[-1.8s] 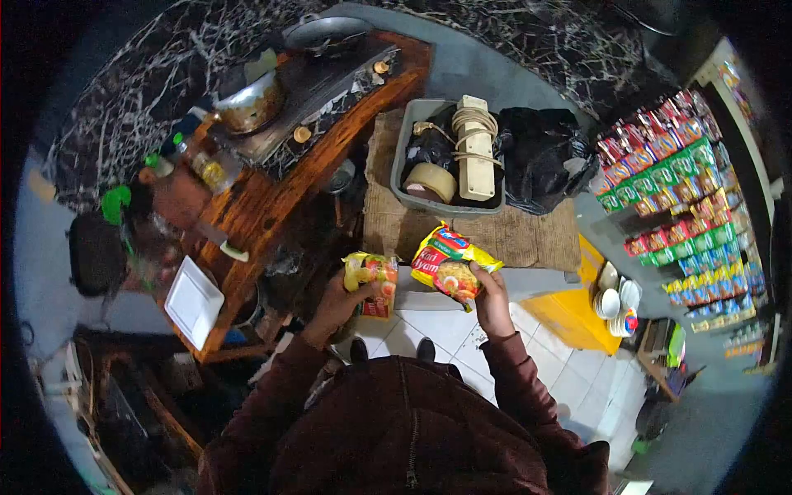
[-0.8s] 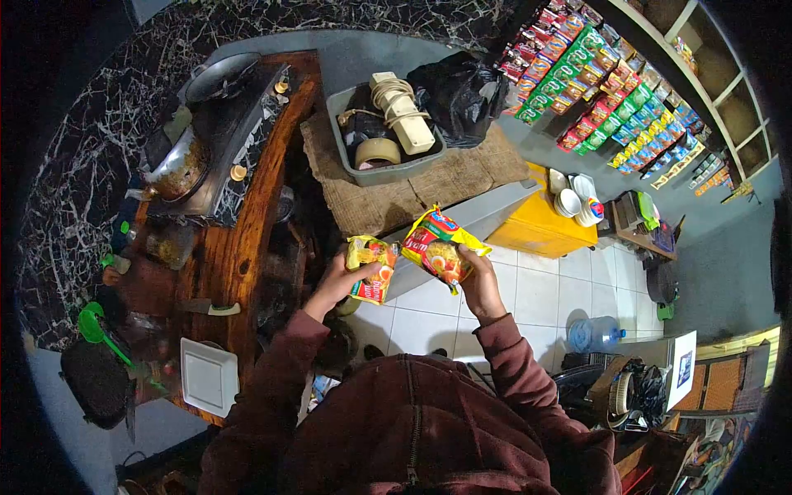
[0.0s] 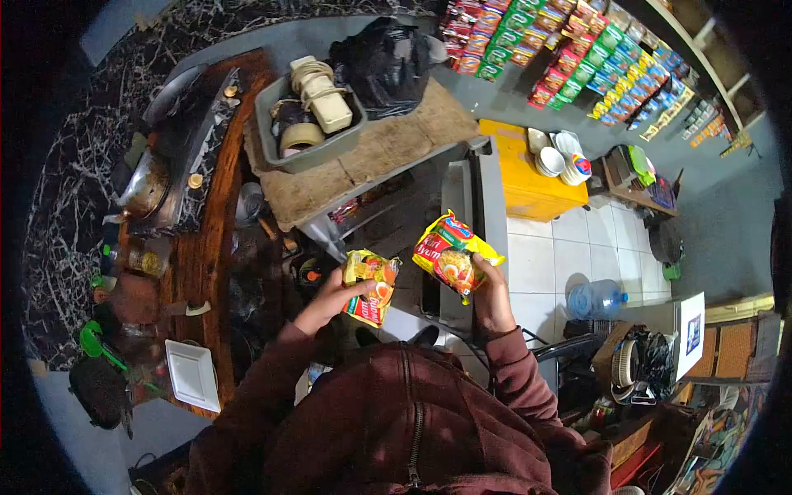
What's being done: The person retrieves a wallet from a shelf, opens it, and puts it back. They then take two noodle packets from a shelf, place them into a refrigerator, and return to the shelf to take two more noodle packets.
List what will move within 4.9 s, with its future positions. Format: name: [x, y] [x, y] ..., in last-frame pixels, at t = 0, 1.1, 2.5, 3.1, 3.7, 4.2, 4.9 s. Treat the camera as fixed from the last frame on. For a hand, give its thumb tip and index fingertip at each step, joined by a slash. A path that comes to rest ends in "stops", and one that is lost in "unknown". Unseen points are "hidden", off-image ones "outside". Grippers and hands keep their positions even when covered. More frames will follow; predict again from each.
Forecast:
pale yellow noodle packet: [371, 286] [449, 265] [376, 181] [399, 182] hidden hidden hidden
yellow and red Kari Ayam noodle packet: [454, 255] [542, 219] [432, 220] [437, 212] [410, 183] [374, 174] [397, 175]
grey refrigerator door: [485, 223] [535, 220] [527, 233] stops
left hand: [374, 284]/[374, 270] [437, 284]/[434, 247] [373, 177]/[367, 165] [426, 232]/[426, 207] [402, 194]/[394, 173] [363, 161]/[359, 150] [398, 189]/[398, 181]
right hand: [478, 256]/[470, 248] [556, 228]/[569, 225] [432, 228]/[434, 223] [434, 216]/[433, 215] [436, 219]/[441, 210] [441, 220]/[439, 214] [448, 232]/[445, 230]

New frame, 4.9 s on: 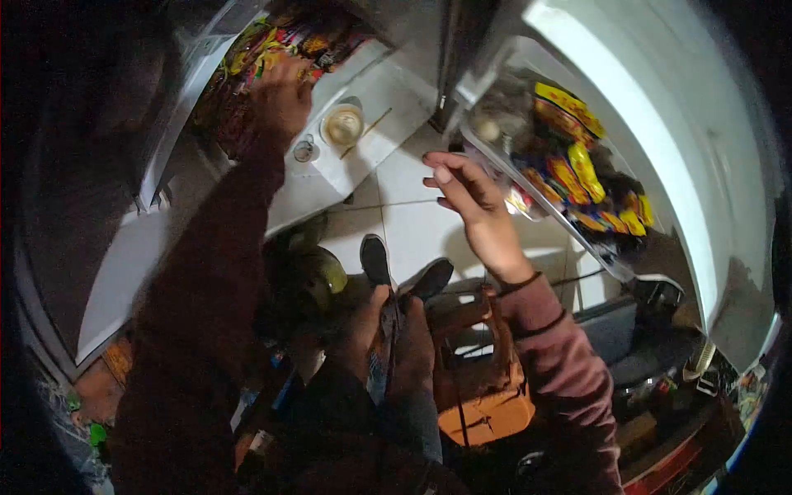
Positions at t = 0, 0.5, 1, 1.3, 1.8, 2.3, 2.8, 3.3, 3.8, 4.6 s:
grey refrigerator door: [643, 173] [643, 173] [643, 173] [631, 146] [567, 143] [491, 251] [60, 376] hidden hidden hidden
left hand: [311, 79]/[306, 63] [468, 381]/[481, 336] unknown
right hand: [437, 176]/[430, 162] [607, 393]/[567, 333] unknown

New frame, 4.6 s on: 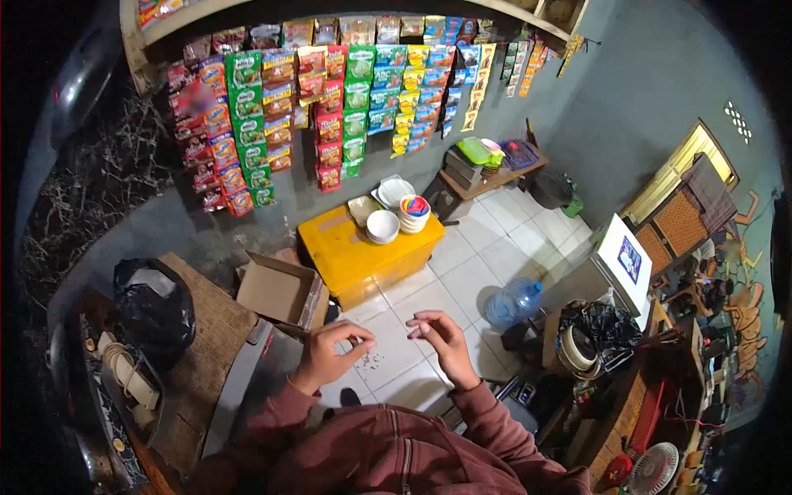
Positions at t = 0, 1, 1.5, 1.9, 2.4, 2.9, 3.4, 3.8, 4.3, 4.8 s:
left hand: [369, 342]/[366, 338] [476, 212]/[472, 209] [461, 118]/[459, 110] [424, 27]/[423, 14] outside outside outside outside outside outside
right hand: [422, 326]/[416, 316] [517, 219]/[511, 212] [527, 123]/[521, 113] [485, 29]/[482, 18] outside outside outside outside outside outside

